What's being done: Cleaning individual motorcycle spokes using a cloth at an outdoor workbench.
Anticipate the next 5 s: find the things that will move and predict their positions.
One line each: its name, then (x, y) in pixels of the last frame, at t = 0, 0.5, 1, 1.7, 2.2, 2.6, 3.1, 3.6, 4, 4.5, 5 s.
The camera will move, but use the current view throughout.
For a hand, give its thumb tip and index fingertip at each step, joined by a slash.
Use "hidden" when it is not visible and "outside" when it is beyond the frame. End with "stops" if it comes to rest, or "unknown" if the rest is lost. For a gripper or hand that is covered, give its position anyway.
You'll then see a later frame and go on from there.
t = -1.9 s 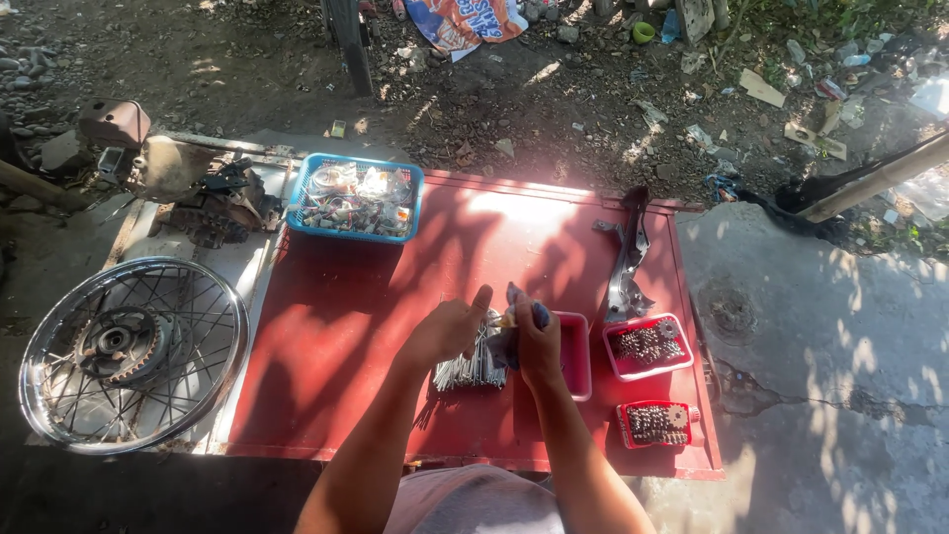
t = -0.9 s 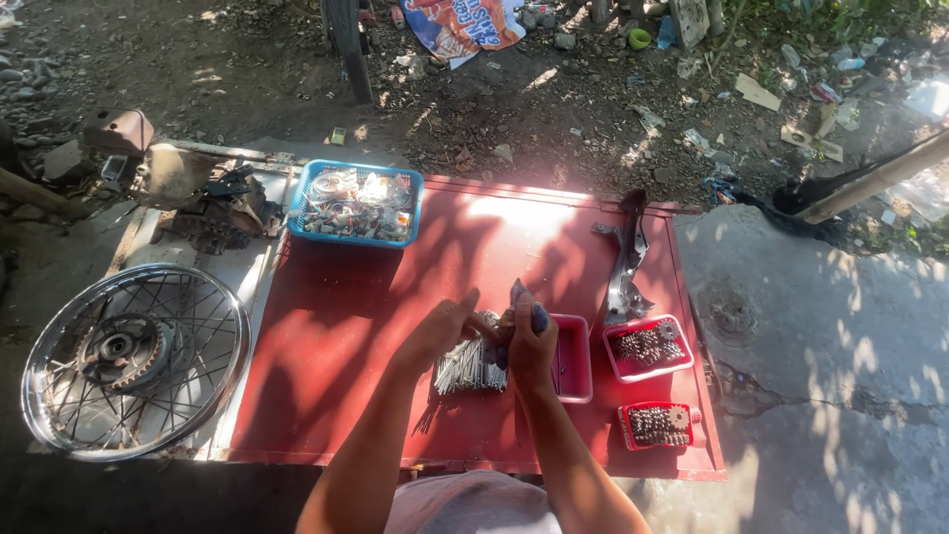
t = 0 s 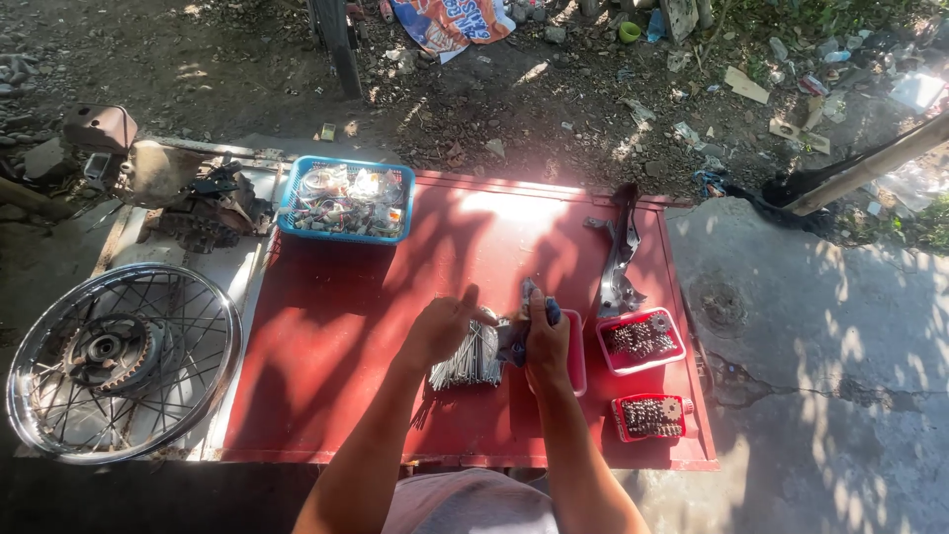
blue-grey cloth with yellow patch: (522, 326) (500, 336) (565, 304) (575, 313) (603, 292) (556, 296) (570, 278) (548, 290) (513, 304) (583, 282) (567, 298)
thin metal spoke: hidden hidden (540, 305) (568, 289) (596, 307) (562, 271) (549, 290) (547, 291) (514, 290) (539, 302) (544, 320)
left hand: (470, 287)/(487, 327) (484, 300)/(494, 310) (523, 301)/(539, 307) (569, 298)/(577, 332) (577, 314)/(579, 354) (546, 292)/(561, 310) (518, 300)/(507, 342) (513, 309)/(495, 347) (503, 301)/(490, 337) (494, 319)/(468, 350) (516, 333)/(482, 350)
right hand: (533, 291)/(525, 323) (486, 305)/(488, 331) (583, 287)/(576, 298) (569, 297)/(572, 310) (615, 276)/(614, 277) (561, 279)/(558, 290) (592, 258)/(587, 261) (567, 272)/(565, 272) (506, 293)/(510, 295) (601, 269)/(598, 263) (599, 288)/(586, 278)

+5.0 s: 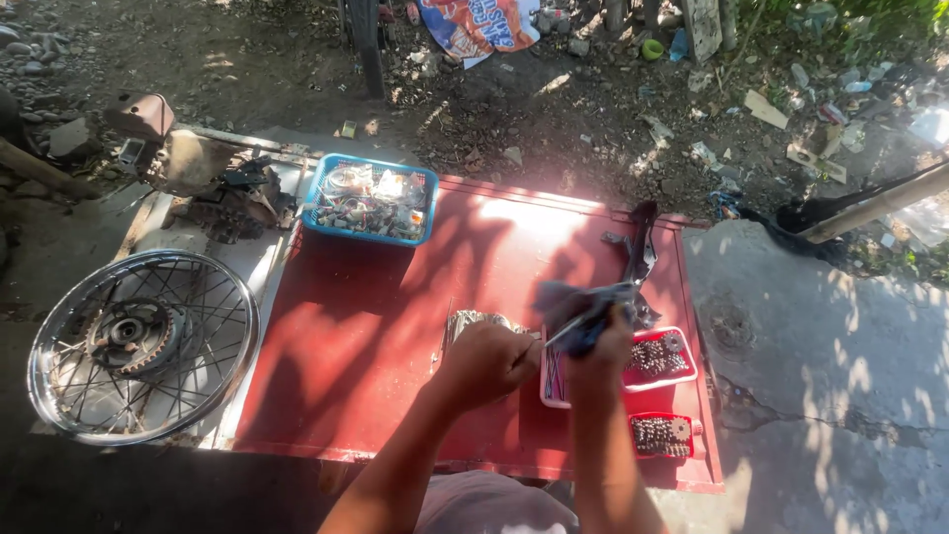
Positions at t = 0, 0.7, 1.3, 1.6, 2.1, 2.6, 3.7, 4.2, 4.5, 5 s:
blue-grey cloth with yellow patch: (584, 311) (589, 313) (542, 337) (523, 337) (528, 330) (494, 338) (506, 342) (502, 345) (500, 348) (532, 332)
thin metal spoke: (564, 332) (552, 324) (484, 295) (455, 303) (435, 277) (441, 279) (458, 281) (461, 284) (449, 286) (533, 317)
left hand: (539, 345)/(503, 360) (511, 327)/(480, 358) (418, 267)/(428, 292) (483, 298)/(471, 291) (444, 284)/(441, 279) (453, 290)/(455, 283) (471, 290)/(467, 278) (466, 293)/(471, 282) (444, 288)/(451, 276) (526, 344)/(535, 345)
right hand: (617, 303)/(604, 292) (616, 302)/(606, 300) (538, 314)/(541, 322) (503, 321)/(514, 345) (518, 320)/(532, 303) (487, 325)/(492, 323) (497, 327)/(510, 346) (489, 339)/(506, 356) (492, 351)/(505, 359) (541, 305)/(535, 326)

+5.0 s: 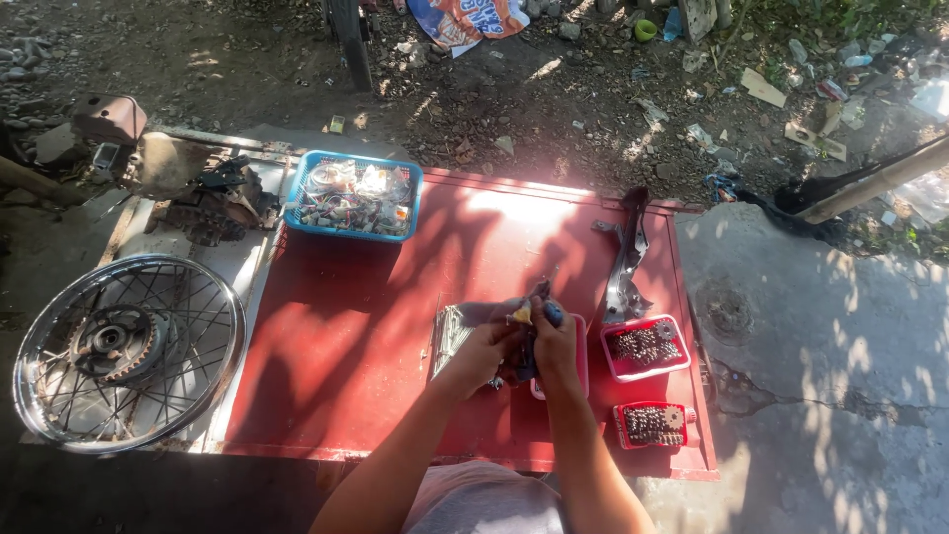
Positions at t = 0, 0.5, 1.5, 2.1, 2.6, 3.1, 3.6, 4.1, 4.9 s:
blue-grey cloth with yellow patch: (523, 323) (578, 305) (526, 317) (503, 356) (533, 338) (573, 333) (587, 337) (563, 342) (484, 355)
thin metal spoke: (525, 309) (548, 314) (554, 275) (491, 289) (491, 289) (554, 324) (563, 326) (547, 333) hidden
left hand: (519, 335)/(528, 336) (497, 327)/(502, 345) (521, 319)/(515, 344) (500, 297)/(506, 303) (486, 287)/(502, 304) (556, 323)/(543, 364) (542, 331)/(532, 370) (528, 341)/(517, 378) (444, 321)/(416, 267)
right hand: (532, 296)/(527, 317) (615, 284)/(602, 291) (528, 292)/(523, 310) (470, 350)/(481, 362) (531, 309)/(529, 316) (563, 310)/(564, 324) (599, 301)/(583, 312) (549, 325)/(552, 332) (472, 329)/(476, 343)

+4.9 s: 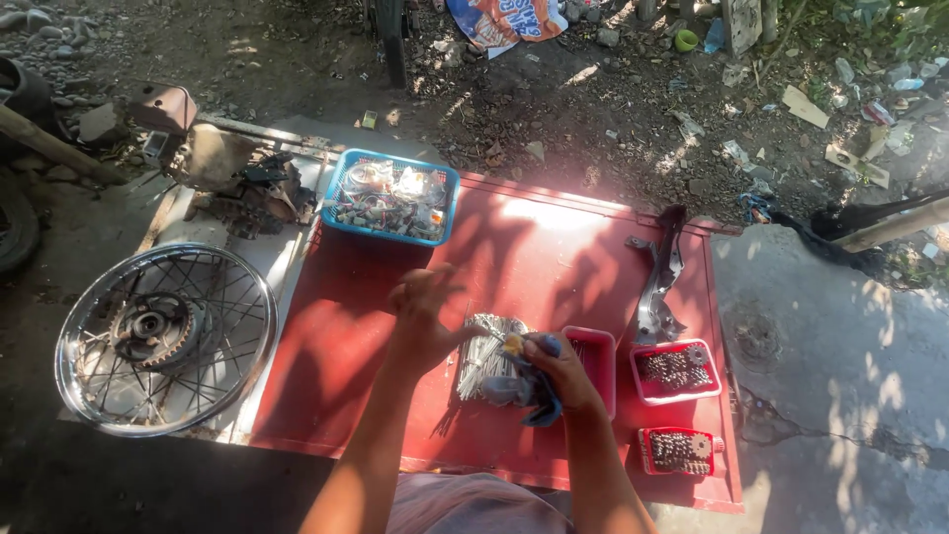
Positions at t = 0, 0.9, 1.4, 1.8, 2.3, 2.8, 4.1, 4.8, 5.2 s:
blue-grey cloth with yellow patch: (531, 374) (527, 361) (526, 364) (577, 368) (626, 364) (651, 374) (589, 393) (560, 371) (519, 383)
thin metal spoke: hidden hidden hidden (528, 323) (594, 331) (593, 297) (585, 349) (537, 350) (496, 355)
left hand: (494, 337)/(467, 279) (472, 376)/(495, 386) (483, 285)/(511, 349) (509, 302)/(544, 324) (576, 319)/(559, 359) (610, 329)/(619, 340) (597, 362)/(583, 364) (539, 362)/(537, 366) (499, 366)/(498, 364)
right hand: (520, 346)/(523, 360) (535, 329)/(527, 360) (524, 337)/(525, 366) (568, 337)/(569, 367) (627, 334)/(621, 361) (648, 343)/(639, 343) (581, 370)/(580, 372) (550, 349)/(550, 351) (518, 358)/(515, 359)

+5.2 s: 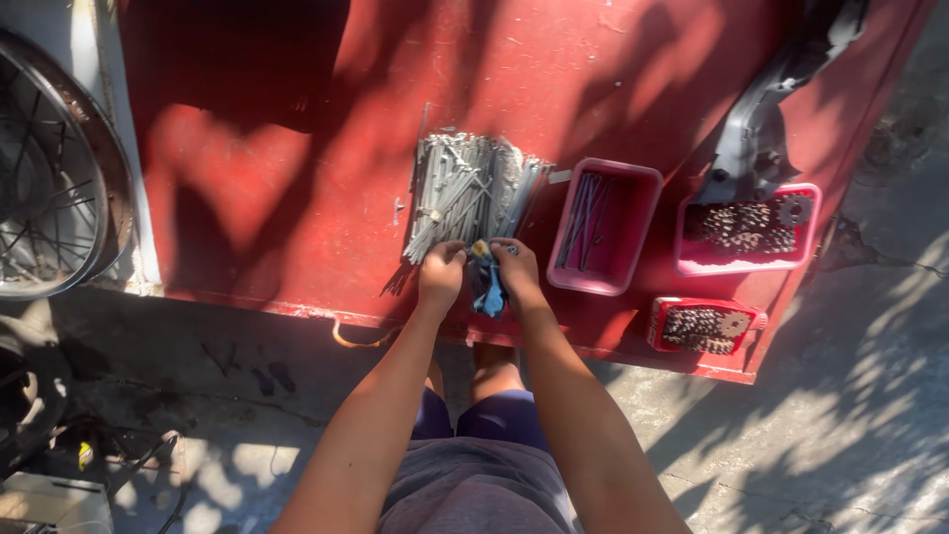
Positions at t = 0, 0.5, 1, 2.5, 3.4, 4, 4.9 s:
blue-grey cloth with yellow patch: (488, 277) (470, 268) (457, 311) outside outside outside (524, 481)
thin metal spoke: (461, 234) (454, 229) (443, 253) (545, 470) outside (484, 513) (537, 401)
left hand: (462, 254)/(463, 245) (461, 256)/(467, 237) (451, 240)/(461, 247) (487, 402)/(506, 385) outside/(542, 498) (446, 489)/(517, 412) (517, 416)/(494, 417)
right hand: (492, 243)/(490, 238) (465, 228)/(474, 226) (441, 270)/(454, 267) outside outside outside (540, 435)/(524, 456)

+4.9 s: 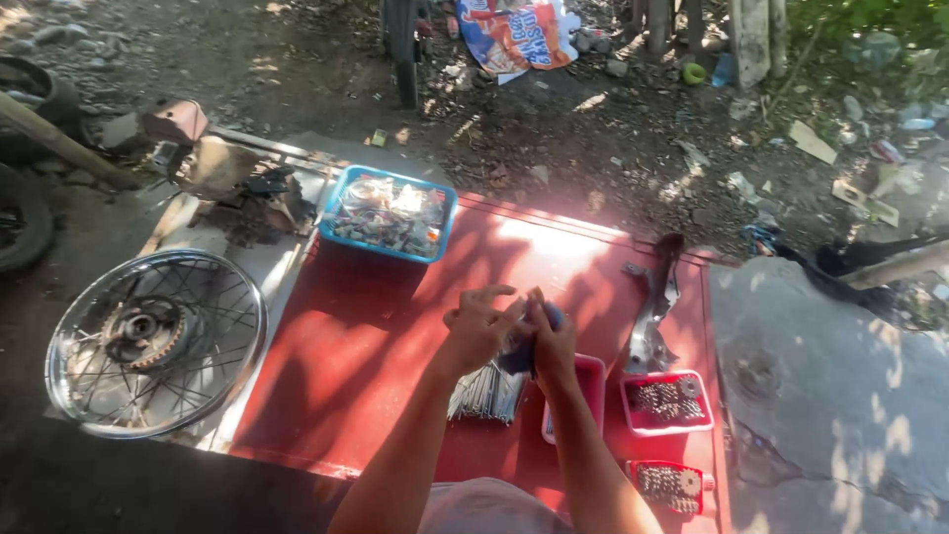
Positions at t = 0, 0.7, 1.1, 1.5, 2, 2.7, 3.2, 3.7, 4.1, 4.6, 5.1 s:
blue-grey cloth with yellow patch: (526, 335) (513, 347) (546, 334) (518, 344) (525, 354) (528, 342) (527, 345) (532, 346) (532, 341) (544, 331) (556, 321)
thin metal spoke: (526, 294) (525, 268) (538, 309) (540, 256) (504, 267) (524, 287) (535, 271) (504, 299) (514, 329) (524, 320) (535, 303)
left hand: (520, 301)/(511, 336) (494, 281)/(512, 279) (528, 302)/(521, 335) (502, 271)/(536, 282) (503, 284)/(514, 313) (484, 257)/(517, 325) (488, 282)/(527, 307) (491, 283)/(483, 360) (500, 301)/(475, 358) (513, 331)/(514, 324) (518, 315)/(519, 322)
right hand: (528, 298)/(525, 322) (512, 313)/(508, 329) (553, 298)/(545, 323) (513, 310)/(510, 332) (512, 325)/(515, 343) (526, 309)/(521, 330) (530, 310)/(526, 336) (533, 310)/(522, 334) (540, 302)/(527, 322) (568, 299)/(557, 303) (587, 292)/(579, 302)

